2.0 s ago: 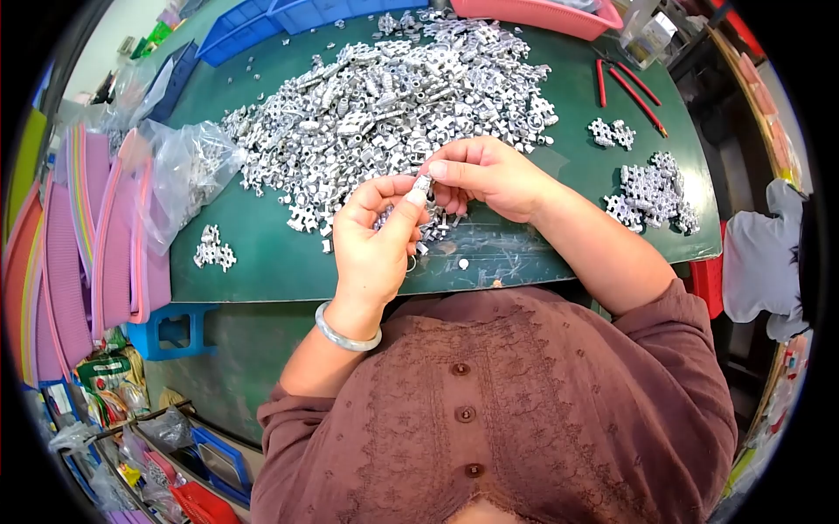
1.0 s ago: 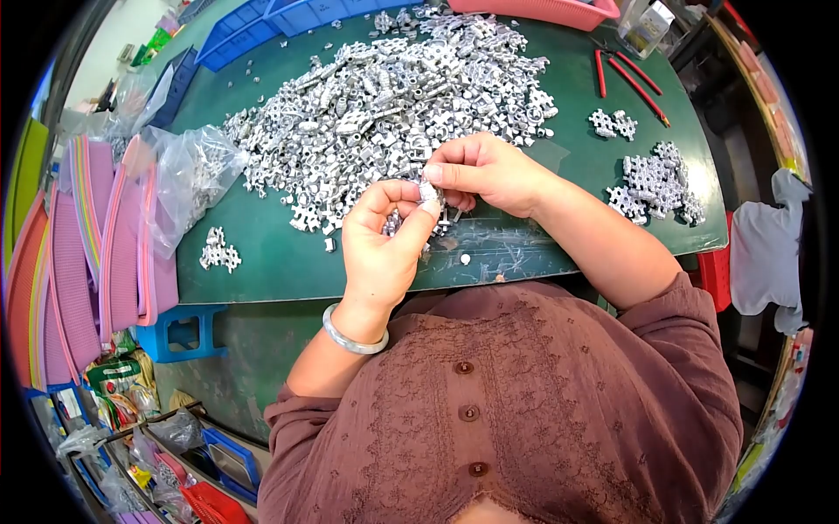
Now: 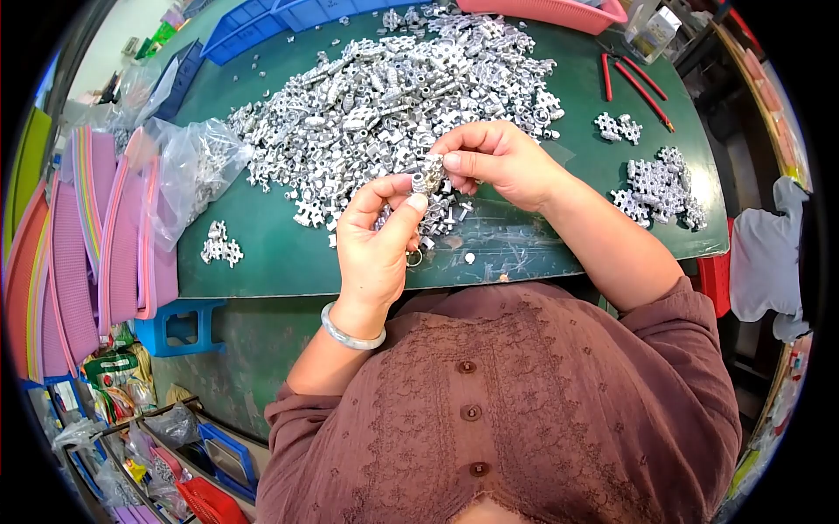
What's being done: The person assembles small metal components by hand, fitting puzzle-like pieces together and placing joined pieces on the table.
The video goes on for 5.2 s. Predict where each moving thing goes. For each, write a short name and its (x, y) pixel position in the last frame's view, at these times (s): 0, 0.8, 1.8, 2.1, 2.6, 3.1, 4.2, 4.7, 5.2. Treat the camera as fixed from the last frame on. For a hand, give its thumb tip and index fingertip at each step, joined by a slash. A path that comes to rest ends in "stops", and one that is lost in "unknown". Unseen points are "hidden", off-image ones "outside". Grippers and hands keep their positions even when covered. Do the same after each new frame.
silver puzzle-shaped metal piece: (430, 174) (436, 181) (440, 184) (442, 184) (452, 184) (591, 96) hidden (600, 105) (600, 105)
silver puzzle-shaped metal piece: hidden hidden hidden hidden hidden hidden (551, 101) (449, 169) (456, 172)
handful of silver metal pieces: hidden hidden (411, 238) (421, 241) (432, 244) (422, 249) (414, 247) (408, 224) (416, 230)
left hand: (417, 201)/(408, 182) (416, 196)/(418, 190) (409, 192)/(431, 205) (421, 199)/(443, 208) (430, 200)/(459, 212) (420, 202)/(452, 211) (419, 205)/(436, 203) (453, 210)/(441, 181) (461, 210)/(445, 179)
right hand: (447, 159)/(433, 157) (449, 159)/(433, 162) (450, 153)/(450, 165) (449, 152)/(456, 167) (448, 151)/(461, 168) (580, 71)/(596, 84) (552, 119)/(550, 80) (452, 196)/(458, 144) (459, 196)/(465, 146)

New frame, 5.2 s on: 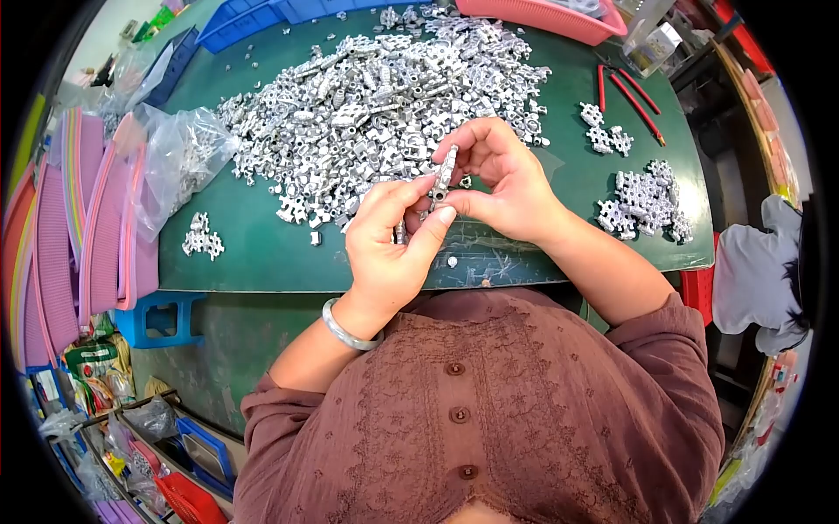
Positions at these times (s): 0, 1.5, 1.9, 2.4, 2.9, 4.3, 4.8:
silver puzzle-shaped metal piece: (444, 174) (450, 179) (451, 186) (448, 187) (450, 183) (448, 191) (446, 194)
handful of silver metal pieces: (400, 232) (423, 250) (426, 245) (428, 241) (426, 240) (431, 245) (433, 246)
left hand: (447, 214)/(432, 182) (430, 201)/(443, 193) (430, 198)/(450, 202) (425, 196)/(459, 206) (422, 191)/(452, 192) (427, 196)/(447, 220) (428, 196)/(450, 223)
right hand: (445, 199)/(455, 149) (471, 156)/(446, 147) (469, 160)/(453, 159) (467, 158)/(457, 161) (467, 155)/(459, 157) (462, 162)/(470, 172) (462, 169)/(477, 176)

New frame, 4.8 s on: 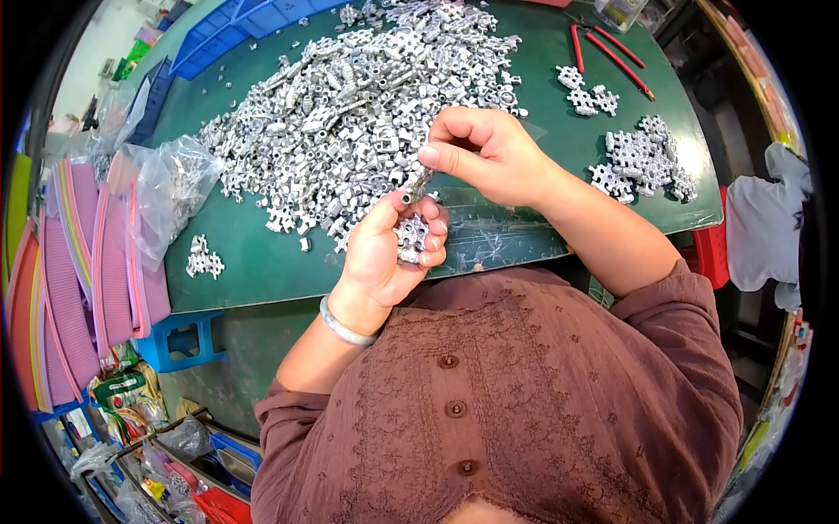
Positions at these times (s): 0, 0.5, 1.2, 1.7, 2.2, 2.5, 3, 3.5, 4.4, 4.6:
silver puzzle-shaped metal piece: (416, 183) (420, 188) (480, 184) (616, 170) hidden hidden hidden hidden hidden hidden
handful of silver metal pieces: (412, 238) (414, 239) (425, 244) (345, 252) (182, 249) (115, 239) hidden hidden hidden hidden
large heap of silver metal parts: (357, 107) (357, 107) (357, 107) (357, 107) (357, 107) (357, 107) (357, 107) (335, 128) (329, 121) (338, 121)
left hand: (401, 188)/(425, 212) (400, 190)/(428, 213) (419, 192)/(443, 219) (329, 205)/(355, 219) (164, 235)/(166, 211) (102, 226)/(99, 216) (141, 182)/(139, 176) (209, 140)/(197, 103) (237, 130)/(246, 105) (262, 144)/(277, 113)
right hand: (425, 155)/(444, 160) (425, 165)/(446, 162) (490, 161)/(509, 161) (626, 149)/(639, 152) (517, 120)/(515, 105) (459, 88)/(447, 70) (286, 104)/(280, 50) (293, 103)/(267, 80) (405, 114)/(365, 92) (431, 155)/(396, 116)

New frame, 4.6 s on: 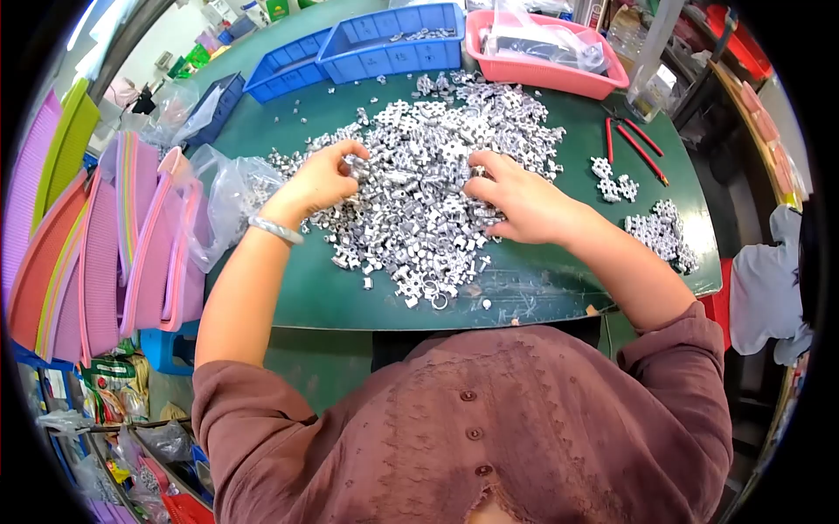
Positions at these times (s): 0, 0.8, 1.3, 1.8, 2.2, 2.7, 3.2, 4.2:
silver puzzle-shaped metal piece: hidden (480, 183) (466, 214) (467, 212) (471, 213) (478, 221) (470, 221) (474, 227)
left hand: (348, 187)/(365, 162) (423, 234)/(423, 204) (456, 233)/(452, 215) (460, 228)/(455, 212) (465, 231)/(459, 218) (454, 225)/(463, 227) (450, 225)/(469, 241) (457, 236)/(478, 255)
right hand: (493, 225)/(473, 190) (493, 189)/(489, 180) (488, 214)/(477, 206) (489, 211)/(478, 202) (491, 207)/(478, 198) (497, 203)/(478, 197) (489, 206)/(476, 205) (486, 209)/(477, 208)

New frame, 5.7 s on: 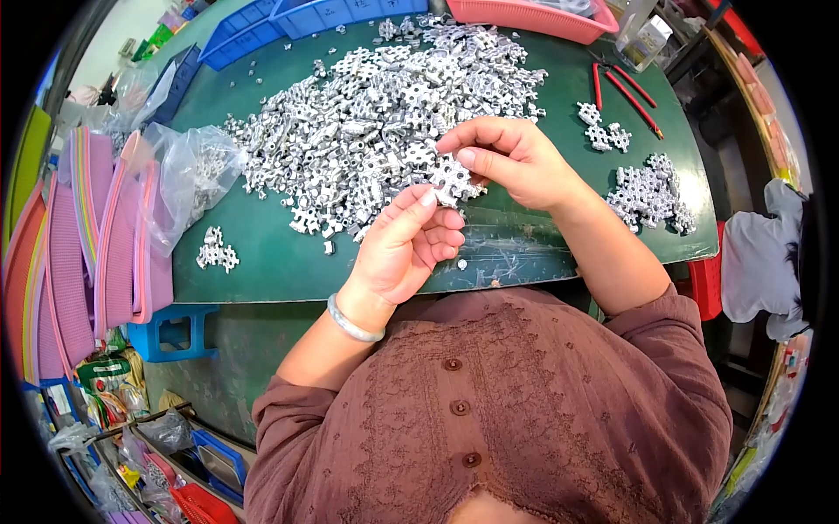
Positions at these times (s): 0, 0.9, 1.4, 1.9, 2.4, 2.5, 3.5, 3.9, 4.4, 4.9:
silver puzzle-shaped metal piece: (450, 179) (454, 191) (401, 212) (406, 235) (415, 233) (420, 234) hidden hidden hidden (404, 221)
silver puzzle-shaped metal piece: hidden hidden (472, 149) (475, 144) (454, 165) (449, 174) (446, 175) (448, 183) stops
left hand: (422, 197)/(436, 193) (434, 205)/(428, 184) (400, 224)/(404, 185) (403, 195)/(422, 195) (411, 183)/(438, 192) (416, 181)/(443, 196) (433, 197)/(434, 195) (442, 205)/(439, 196) (441, 206)/(437, 193) (438, 205)/(428, 185)
right hand: (461, 156)/(442, 149) (464, 164)/(451, 162) (489, 151)/(476, 133) (483, 149)/(479, 129) (473, 160)/(462, 154) (470, 166)/(460, 160) (475, 177)/(449, 136) (468, 169)/(463, 165) stops

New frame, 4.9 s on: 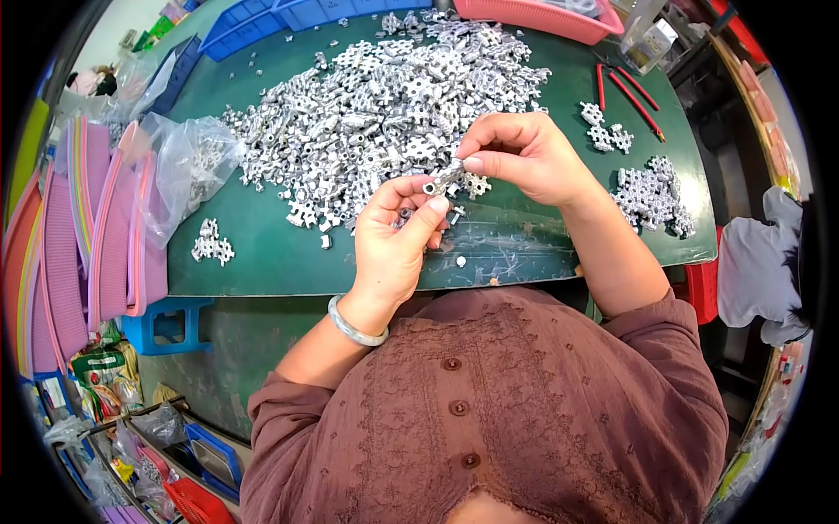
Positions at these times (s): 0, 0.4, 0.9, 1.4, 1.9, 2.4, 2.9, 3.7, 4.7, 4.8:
silver puzzle-shaped metal piece: (404, 216) (394, 219) (393, 216) hidden hidden hidden hidden (417, 244) hidden hidden
silver puzzle-shaped metal piece: (446, 178) (448, 177) (450, 178) (451, 182) (450, 180) (450, 180) (457, 196) (431, 188) (422, 232) (423, 230)
left hand: (439, 201)/(429, 180) (427, 199)/(427, 177) (429, 201)/(422, 178) (441, 206)/(434, 183) (444, 206)/(438, 190) (440, 205)/(435, 189) (437, 202)/(432, 174) (428, 208)/(419, 195) (432, 215)/(431, 184) (445, 210)/(440, 184)
right hand: (473, 166)/(464, 159) (475, 163)/(465, 153) (477, 169)/(465, 157) (477, 169)/(456, 143) (476, 160)/(456, 139) (477, 169)/(460, 144) (479, 184)/(452, 158) (492, 139)/(479, 128) (498, 137)/(491, 132) (491, 144)/(482, 137)

